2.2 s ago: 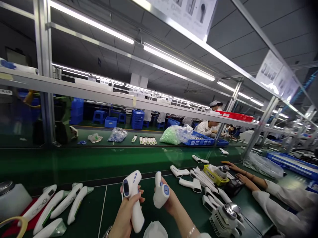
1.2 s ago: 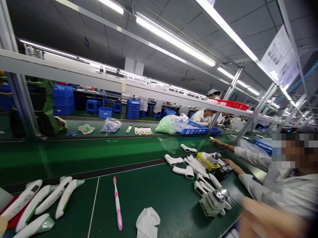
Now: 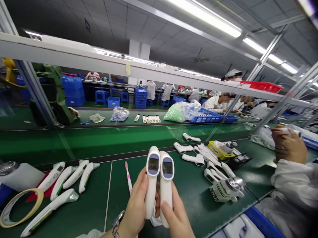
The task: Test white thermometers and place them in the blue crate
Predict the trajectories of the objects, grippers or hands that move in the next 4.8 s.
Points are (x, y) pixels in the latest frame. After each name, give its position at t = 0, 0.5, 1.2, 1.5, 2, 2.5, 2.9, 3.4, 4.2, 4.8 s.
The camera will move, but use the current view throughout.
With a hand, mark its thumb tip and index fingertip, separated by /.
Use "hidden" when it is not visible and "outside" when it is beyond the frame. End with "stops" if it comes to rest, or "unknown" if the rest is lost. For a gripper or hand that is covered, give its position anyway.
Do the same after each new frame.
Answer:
white infrared thermometer with blue trim: (152, 178) (151, 181) (155, 171) (155, 172) (150, 174) (153, 179) (154, 183) (152, 176) (156, 179) (154, 182)
white infrared thermometer with blue trim: (166, 184) (170, 185) (177, 176) (178, 177) (178, 180) (179, 185) (177, 192) (183, 179) (186, 179) (196, 178)
left hand: (149, 173)/(155, 165) (150, 173)/(155, 175) (158, 180)/(149, 160) (159, 183)/(150, 161) (148, 174)/(148, 162) (151, 177)/(154, 165) (155, 182)/(156, 171) (154, 179)/(149, 161) (150, 180)/(146, 161) (162, 208)/(155, 166)
right hand: (163, 195)/(160, 176) (176, 192)/(168, 174) (177, 190)/(183, 170) (179, 191)/(185, 170) (183, 189)/(184, 171) (182, 190)/(184, 173) (180, 200)/(178, 178) (181, 193)/(183, 174) (190, 186)/(184, 174) (197, 190)/(194, 176)

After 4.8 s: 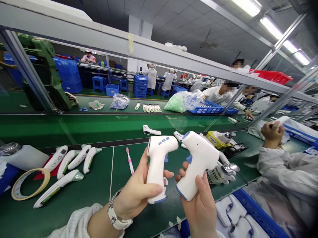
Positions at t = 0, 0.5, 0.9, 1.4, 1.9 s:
white infrared thermometer with blue trim: (158, 164) (158, 164) (163, 168) (160, 163) (176, 217)
white infrared thermometer with blue trim: (198, 162) (199, 161) (196, 162) (188, 165) (189, 157)
left hand: (166, 186)/(158, 151) (150, 156)/(166, 162) (166, 181)/(157, 146) (167, 174)/(153, 145) (162, 217)/(179, 205)
right hand: (199, 172)/(196, 160) (201, 171)/(198, 158) (197, 172)/(194, 161) (186, 173)/(186, 161) (188, 167)/(189, 157)

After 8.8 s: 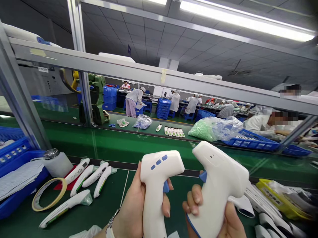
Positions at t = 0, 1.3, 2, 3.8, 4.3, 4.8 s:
white infrared thermometer with blue trim: (157, 185) (153, 177) (158, 179) (157, 198) (156, 192) (159, 189)
white infrared thermometer with blue trim: hidden (188, 180) (185, 181) (187, 204) (185, 201) (184, 224)
left hand: (143, 162)/(171, 179) (142, 160)/(163, 158) (153, 170)/(151, 153) (171, 208)/(157, 183) (168, 195)/(156, 185) (179, 195)/(173, 179)

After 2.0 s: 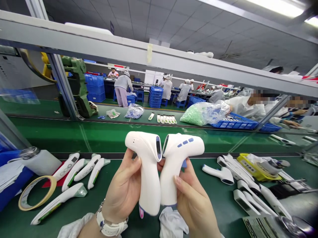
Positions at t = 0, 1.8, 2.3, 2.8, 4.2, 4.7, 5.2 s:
white infrared thermometer with blue trim: (148, 165) (147, 183) (146, 177) (149, 174) (191, 190) (184, 191) (190, 202)
white infrared thermometer with blue trim: (175, 164) (176, 185) (174, 182) (175, 199) (229, 223) (215, 209) (206, 202)
left hand: (142, 157)/(139, 141) (160, 191)/(147, 169) (156, 179)/(147, 170) (168, 177)/(163, 164) (177, 184)/(174, 180) (187, 203)/(182, 197) (195, 219)/(178, 195)
right hand: (175, 171)/(177, 150) (190, 176)/(182, 163) (207, 168)/(179, 161) (173, 215)/(165, 207) (220, 229)/(216, 225) (200, 205)/(192, 201) (192, 201)/(184, 199)

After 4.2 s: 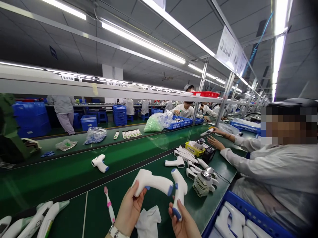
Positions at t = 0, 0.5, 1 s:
white infrared thermometer with blue trim: (152, 182) (149, 187) (156, 194)
white infrared thermometer with blue trim: (179, 192) (171, 189) (167, 187)
left hand: (140, 182)/(139, 182) (151, 194)/(150, 194) (159, 204)/(147, 195)
right hand: (174, 199)/(174, 199) (162, 192)/(158, 193) (157, 192)/(153, 196)

